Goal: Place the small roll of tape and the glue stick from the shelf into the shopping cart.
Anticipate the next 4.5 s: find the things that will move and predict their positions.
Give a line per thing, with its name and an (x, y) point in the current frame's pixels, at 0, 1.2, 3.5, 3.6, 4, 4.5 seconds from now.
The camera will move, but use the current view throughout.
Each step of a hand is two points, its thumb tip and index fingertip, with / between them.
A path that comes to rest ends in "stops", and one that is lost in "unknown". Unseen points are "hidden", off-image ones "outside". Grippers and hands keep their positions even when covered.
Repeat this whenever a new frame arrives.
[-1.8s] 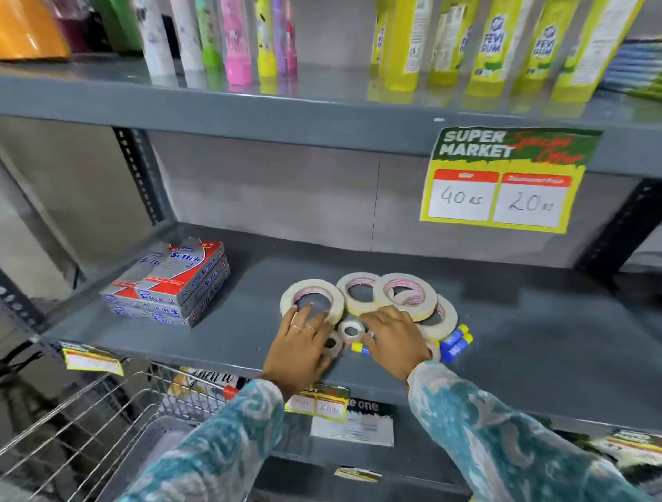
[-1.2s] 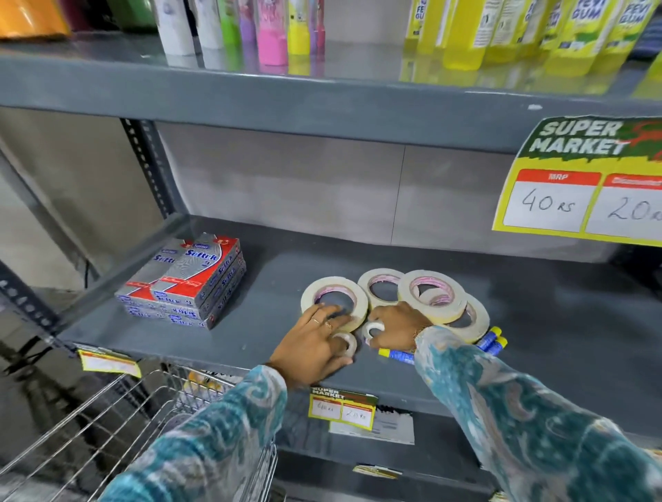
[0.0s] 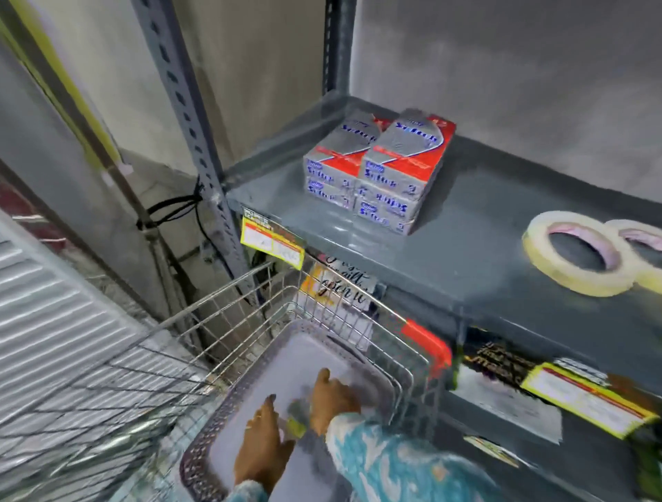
left hand: (292, 438)/(271, 396) outside (543, 210)/(527, 173) (637, 270)/(648, 249) outside outside
right hand: (320, 399)/(325, 372) outside (565, 264)/(559, 242) outside outside outside

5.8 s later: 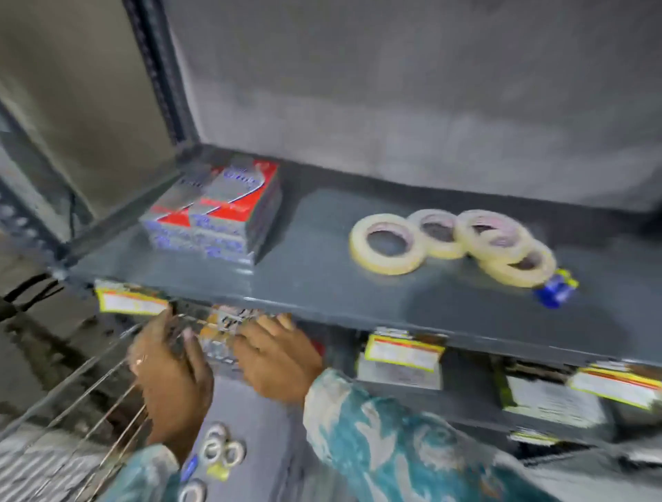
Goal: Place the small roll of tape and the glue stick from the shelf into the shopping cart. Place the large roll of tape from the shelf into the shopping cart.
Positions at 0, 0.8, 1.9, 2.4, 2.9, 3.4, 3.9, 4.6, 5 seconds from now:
large masking tape roll: (387, 243) (387, 243) (387, 243) (387, 243) (387, 243) (387, 243) (390, 237) (177, 306) (137, 484)
large masking tape roll: (492, 235) (492, 235) (492, 235) (492, 235) (492, 235) (492, 235) (492, 234) (288, 242) (192, 415)
blue and yellow glue stick: (551, 286) (532, 288) (386, 261) (189, 461) outside hidden hidden hidden hidden
blue and yellow glue stick: (562, 293) (562, 284) (452, 236) (209, 458) hidden hidden hidden hidden outside
left hand: (179, 324)/(171, 316) (555, 261)/(560, 260) (389, 278)/(391, 258) (174, 471)/(176, 452) outside (235, 322)/(213, 317) (420, 264)/(418, 239) (235, 325)/(242, 325) outside/(176, 501)
right hand: (241, 367)/(237, 351) (574, 285)/(595, 287) (431, 254)/(436, 238) (206, 446)/(209, 437) (219, 473)/(221, 474) (304, 349)/(299, 329) (496, 259)/(496, 224) (301, 297)/(282, 282) (201, 450)/(186, 440)

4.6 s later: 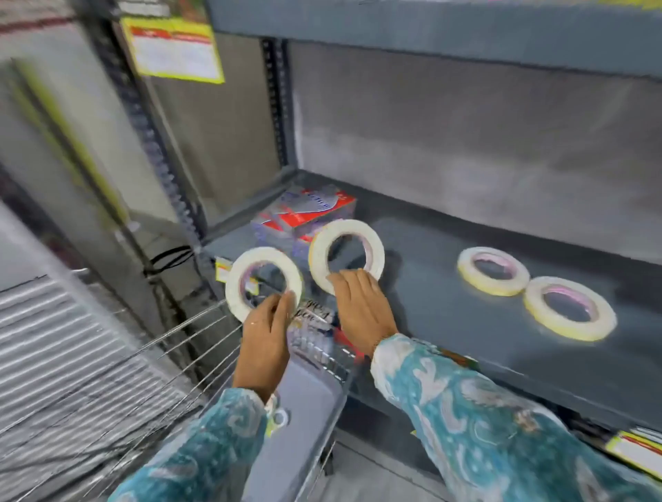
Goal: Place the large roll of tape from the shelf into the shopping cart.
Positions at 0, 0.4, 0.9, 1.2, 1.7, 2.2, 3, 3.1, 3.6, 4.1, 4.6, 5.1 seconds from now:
large masking tape roll: (264, 284) (211, 409) (227, 427) (236, 408) stops
large masking tape roll: (493, 271) (493, 271) (493, 271) (493, 271) (493, 271) (494, 269) (272, 293) (238, 323) (221, 425) (215, 423) (228, 433) (222, 427)
large masking tape roll: (346, 256) (255, 377) (281, 388) stops
large masking tape roll: (570, 307) (570, 307) (570, 307) (570, 307) (570, 307) (566, 304) (339, 279) (300, 300) (274, 386) (266, 386) (264, 393) (271, 386)
left hand: (297, 304)/(301, 307) (222, 446)/(233, 431) (234, 448)/(237, 460) (234, 395)/(226, 398) (334, 274)/(324, 258) (497, 298)/(508, 274) (297, 330)/(293, 301) (261, 369)/(257, 343) (227, 453)/(233, 423) (238, 428)/(227, 406) (221, 389)/(216, 368) (235, 448)/(238, 428)
right hand: (346, 296)/(335, 283) (256, 399)/(247, 390) (265, 415)/(269, 418) (260, 393)/(259, 378) (373, 269)/(362, 256) (549, 317)/(551, 298) (340, 320)/(330, 308) (298, 347)/(286, 333) (264, 405)/(265, 384) (266, 395)/(266, 382) (275, 362)/(271, 350) (264, 405)/(265, 393)

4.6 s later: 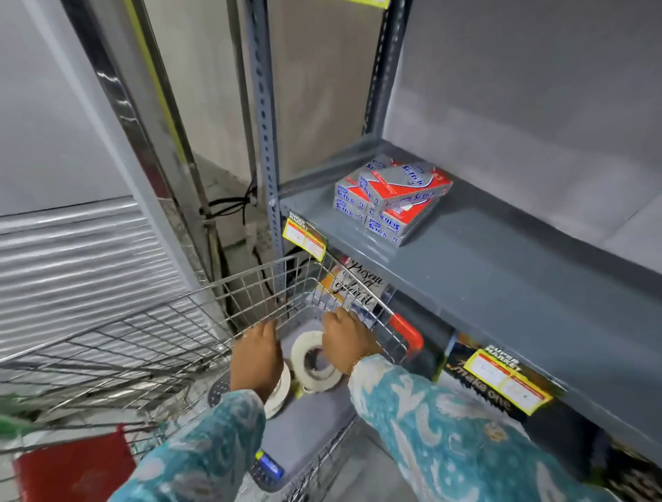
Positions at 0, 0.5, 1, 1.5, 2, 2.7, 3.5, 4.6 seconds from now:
large masking tape roll: (280, 366) (280, 366) (280, 366) (280, 366) (280, 366) (280, 366) (280, 366) (258, 396)
large masking tape roll: (275, 388) (260, 379) (262, 383) (253, 351) (463, 259) outside outside hidden
large masking tape roll: (317, 360) (313, 352) (315, 361) (317, 330) (637, 308) outside outside hidden
left hand: (275, 345)/(272, 323) (268, 402)/(273, 384) (269, 401)/(275, 386) (276, 392)/(272, 375) (433, 317)/(445, 280) outside outside (271, 409)/(271, 390)
right hand: (333, 332)/(329, 320) (303, 370)/(305, 358) (300, 390)/(307, 374) (313, 363)/(305, 330) (544, 354)/(546, 302) outside outside (304, 367)/(302, 360)

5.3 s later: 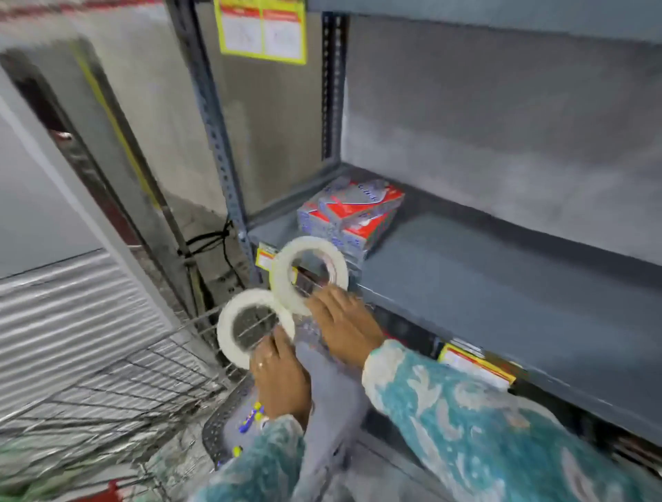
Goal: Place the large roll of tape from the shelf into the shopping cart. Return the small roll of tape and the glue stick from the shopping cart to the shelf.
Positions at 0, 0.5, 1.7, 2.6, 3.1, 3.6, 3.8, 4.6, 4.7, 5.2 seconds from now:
large masking tape roll: (255, 327) (633, 308) outside hidden hidden outside stops
large masking tape roll: (309, 274) outside outside hidden hidden hidden outside stops
small tape roll: hidden hidden hidden (298, 406) (303, 358) (308, 301) (447, 261) (508, 294) (506, 294) (504, 297)
small tape roll: (269, 426) (269, 426) (269, 426) (269, 426) (277, 381) (287, 325) (379, 280) (452, 277) stops
left hand: (294, 359)/(286, 340) (634, 358)/(648, 340) outside (256, 429)/(249, 416) (274, 428)/(273, 425) (303, 326)/(286, 313) (394, 292)/(387, 272) (461, 283)/(462, 261) (464, 286)/(461, 256) (333, 281)/(310, 278)
right hand: (328, 315)/(320, 305) outside outside (309, 381)/(307, 377) (299, 440)/(311, 417) (311, 315)/(319, 284) (442, 282)/(462, 251) (496, 300)/(521, 272) (493, 301)/(518, 273) (369, 308)/(368, 289)

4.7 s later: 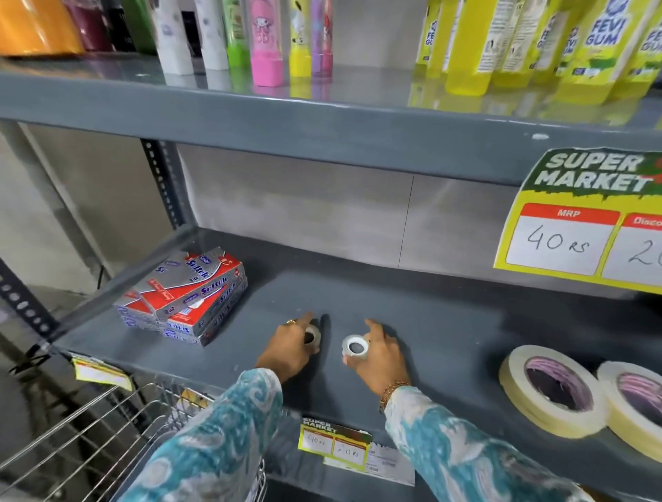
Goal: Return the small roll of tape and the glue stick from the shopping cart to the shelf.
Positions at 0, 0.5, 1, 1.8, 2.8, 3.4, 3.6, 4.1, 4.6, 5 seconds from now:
small tape roll: outside outside outside (135, 470) (360, 341) (355, 343) (355, 343) (339, 355) hidden hidden
small tape roll: hidden hidden outside (78, 467) (303, 327) (307, 331) (307, 333) (291, 341) hidden hidden
left hand: (317, 347)/(313, 314) (134, 399)/(122, 394) outside (95, 482)/(85, 463) (310, 339)/(304, 304) (316, 347)/(304, 305) (316, 350)/(301, 307) (158, 386)/(156, 359) outside outside
right hand: (344, 357)/(366, 320) (188, 418)/(187, 393) outside/(167, 500) outside/(128, 471) (353, 353)/(381, 319) (346, 354)/(373, 323) (345, 356)/(373, 324) (172, 413)/(172, 376) outside outside

